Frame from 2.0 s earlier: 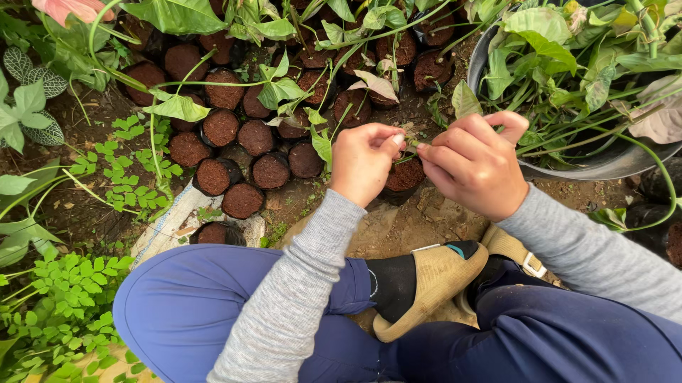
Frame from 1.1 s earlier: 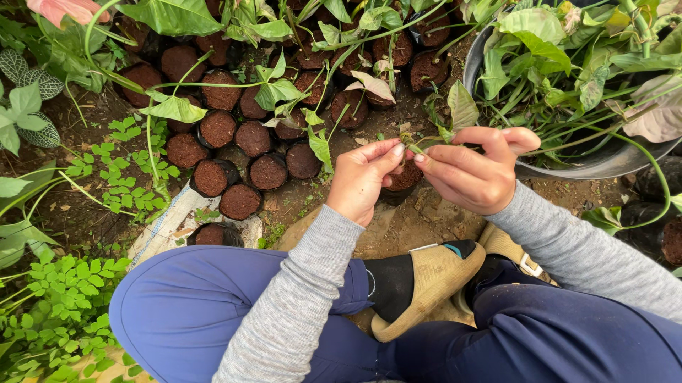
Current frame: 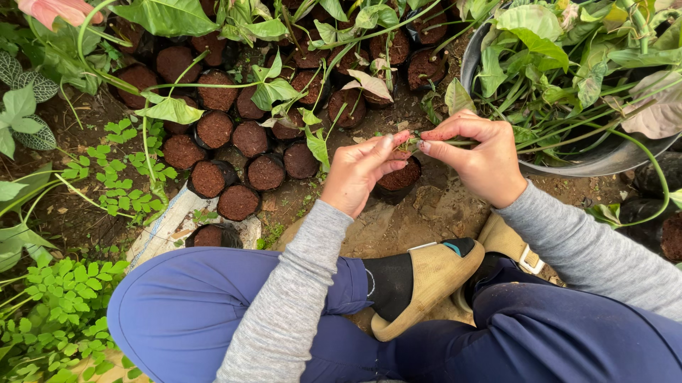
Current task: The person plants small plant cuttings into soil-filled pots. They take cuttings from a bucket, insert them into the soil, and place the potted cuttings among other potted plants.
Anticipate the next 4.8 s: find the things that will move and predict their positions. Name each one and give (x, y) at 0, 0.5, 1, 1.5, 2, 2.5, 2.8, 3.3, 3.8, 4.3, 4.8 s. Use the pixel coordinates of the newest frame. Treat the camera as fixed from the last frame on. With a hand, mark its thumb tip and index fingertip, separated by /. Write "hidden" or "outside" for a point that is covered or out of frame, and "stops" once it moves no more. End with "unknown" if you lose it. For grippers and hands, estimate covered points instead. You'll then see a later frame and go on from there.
black soil-filled pot: (397, 178) (397, 178) (397, 178) (397, 178) (397, 178) (397, 178) (397, 178) (375, 162) (372, 172) (373, 168) (372, 164)
left hand: (386, 139)/(403, 136) (407, 157)/(402, 138) (409, 165)/(413, 142) (401, 178)/(402, 163) (402, 183)/(399, 179) (398, 178)/(397, 176) (399, 182)/(398, 179) (397, 187)/(395, 185) (386, 187)/(365, 171) (388, 186)/(374, 168) (390, 183)/(375, 170)
right hand: (427, 148)/(429, 139) (434, 151)/(432, 144) (432, 162)/(429, 157) (415, 177)/(412, 164) (412, 182)/(411, 177) (411, 178)/(411, 174) (412, 182)/(412, 177) (409, 182)/(413, 182) (408, 186)/(406, 180) (405, 186)/(405, 181) (407, 191)/(404, 176)

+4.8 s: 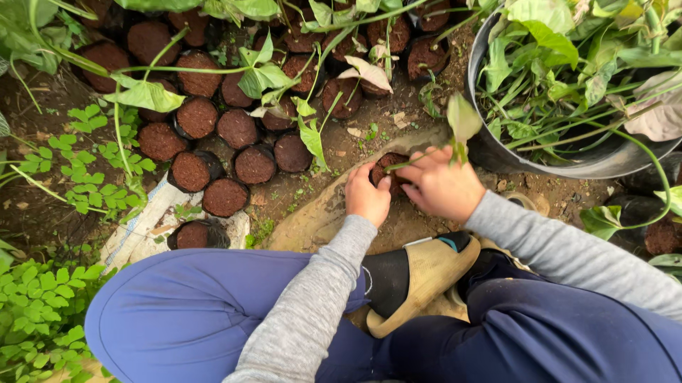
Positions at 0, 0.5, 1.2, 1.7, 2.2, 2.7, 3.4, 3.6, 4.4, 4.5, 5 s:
black soil-filled pot: (391, 172) (398, 176) (398, 179) (402, 182) (403, 183) (389, 181) (351, 124) (242, 64) (201, 122) (202, 103) (204, 13)
cutting with pale leaves: (448, 149) (447, 150) (446, 164) (450, 174) (453, 177) (443, 166) (425, 75) (341, 12) (262, 86) (254, 69) outside
left hand: (386, 179)/(371, 164) (390, 178)/(375, 160) (394, 185)/(376, 161) (392, 183)/(375, 163) (399, 195)/(380, 161) (387, 186)/(366, 167) (347, 97)/(343, 100) (273, 86)/(257, 60) (231, 148)/(227, 136) (229, 136)/(222, 125) (228, 45)/(221, 52)
right hand: (407, 189)/(404, 173) (436, 185)/(428, 172) (429, 200)/(408, 175) (433, 194)/(404, 184) (436, 217)/(405, 187) (429, 214)/(403, 184) (435, 152)/(440, 143) (428, 73)/(377, 54) (251, 50)/(242, 47) (220, 24)/(208, 22) outside

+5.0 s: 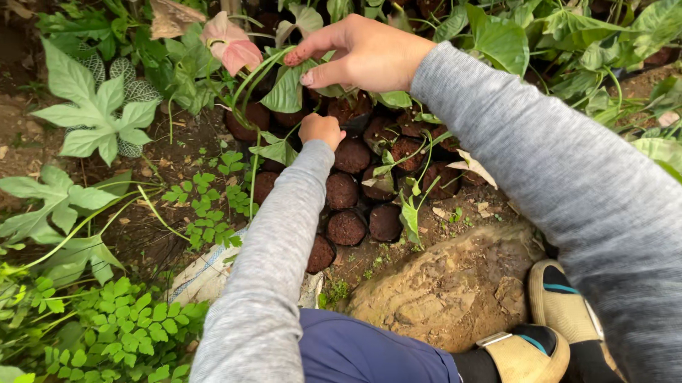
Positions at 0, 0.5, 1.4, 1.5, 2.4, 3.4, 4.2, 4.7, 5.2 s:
cutting with pale leaves: (373, 98) hidden hidden hidden hidden (352, 90) stops
left hand: (339, 124)/(330, 127) (345, 111)/(335, 106) (367, 118)/(342, 98) (366, 118)/(339, 96) (358, 131)/(352, 111) (353, 173)/(357, 146) (297, 203)/(293, 214) (297, 167)/(295, 159) (310, 194)/(303, 193)
right hand: (311, 85)/(292, 64) (315, 77)/(298, 53) (320, 87)/(300, 59) (322, 90)/(302, 62) (336, 89)/(314, 64) (364, 84)/(339, 62) (362, 252)/(354, 243) (333, 238)/(330, 224) (332, 242)/(327, 229)

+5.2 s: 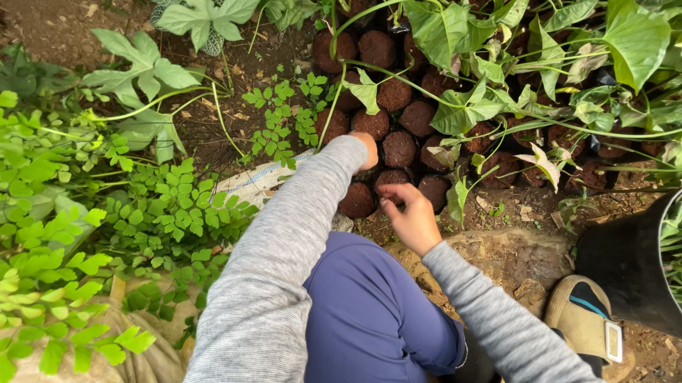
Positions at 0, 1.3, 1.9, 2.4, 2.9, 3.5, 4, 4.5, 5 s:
black soil-filled pot: (376, 49) (376, 49) (376, 49) (376, 49) (398, 30) (439, 66) (441, 181) (509, 230) (498, 272)
left hand: (372, 155)/(363, 153) (371, 10)/(363, 2) (359, 46)/(355, 42) (338, 14)/(332, 14) outside/(359, 1) (404, 21)/(405, 28) (440, 142)/(433, 142) (467, 209)/(469, 199) (483, 272)/(473, 245)
right hand: (385, 203)/(384, 190) (393, 239)/(390, 231) (433, 230)/(428, 221) (429, 230)/(424, 219) (429, 229)/(424, 220) (479, 220)/(473, 206) (657, 351)/(641, 319) (570, 241)/(556, 238) (509, 272)/(511, 260)

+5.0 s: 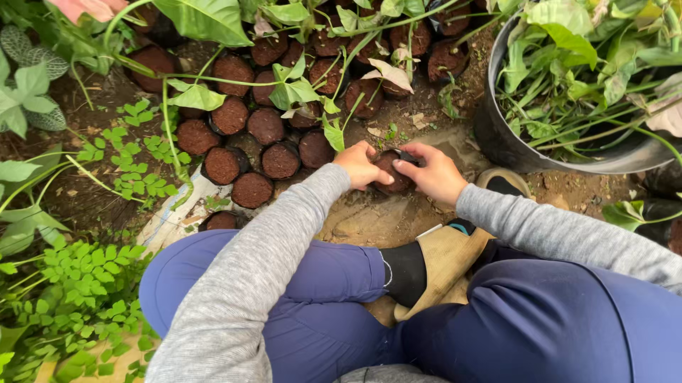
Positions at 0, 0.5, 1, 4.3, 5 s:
black soil-filled pot: (392, 172) (386, 176) (395, 170) (408, 176) (408, 173)
left hand: (386, 179)/(371, 160) (379, 180)/(371, 157) (392, 163)/(394, 144) (408, 170)/(414, 145) (407, 177)/(416, 143)
right hand: (400, 166)/(404, 153) (398, 177)/(398, 153) (392, 181)/(406, 150) unknown

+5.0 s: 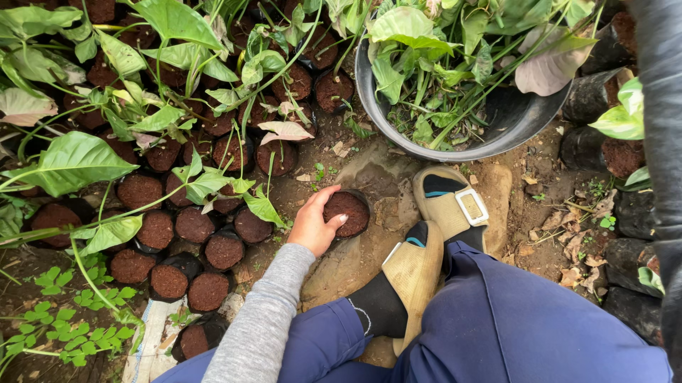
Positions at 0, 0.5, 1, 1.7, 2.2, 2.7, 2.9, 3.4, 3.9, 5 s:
cutting with green leaf: hidden hidden (401, 79) (462, 58) (440, 32) (365, 154) (350, 160) (342, 184) (336, 157) (338, 168)
left hand: (344, 220)/(338, 186) (345, 218)/(337, 186) (343, 218)/(334, 185) (345, 217)/(333, 183) (341, 209)/(328, 190) (337, 212)/(325, 187) (345, 219)/(325, 189) (328, 205)/(328, 188) (334, 204)/(328, 188) (341, 218)/(325, 194)

